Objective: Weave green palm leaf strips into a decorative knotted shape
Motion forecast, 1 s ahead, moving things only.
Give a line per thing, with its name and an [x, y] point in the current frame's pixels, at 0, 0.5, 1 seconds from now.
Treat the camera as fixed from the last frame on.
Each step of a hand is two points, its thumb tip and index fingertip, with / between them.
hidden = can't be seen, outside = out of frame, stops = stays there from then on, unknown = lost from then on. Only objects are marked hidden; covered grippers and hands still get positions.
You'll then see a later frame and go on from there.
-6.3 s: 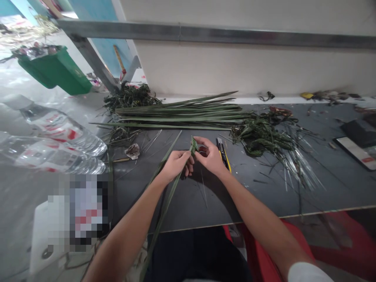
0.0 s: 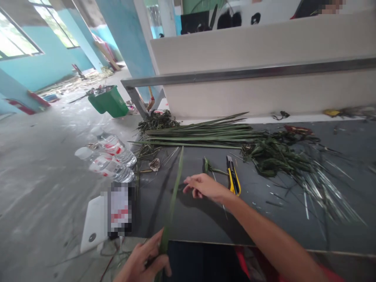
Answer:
long green palm leaf strip: [174, 198] [196, 175] [216, 158]
left hand: [166, 254]/[171, 230] [174, 237]/[173, 257] [182, 197]/[182, 202]
right hand: [185, 177]/[187, 186] [198, 160]/[197, 160] [224, 144]/[224, 145]

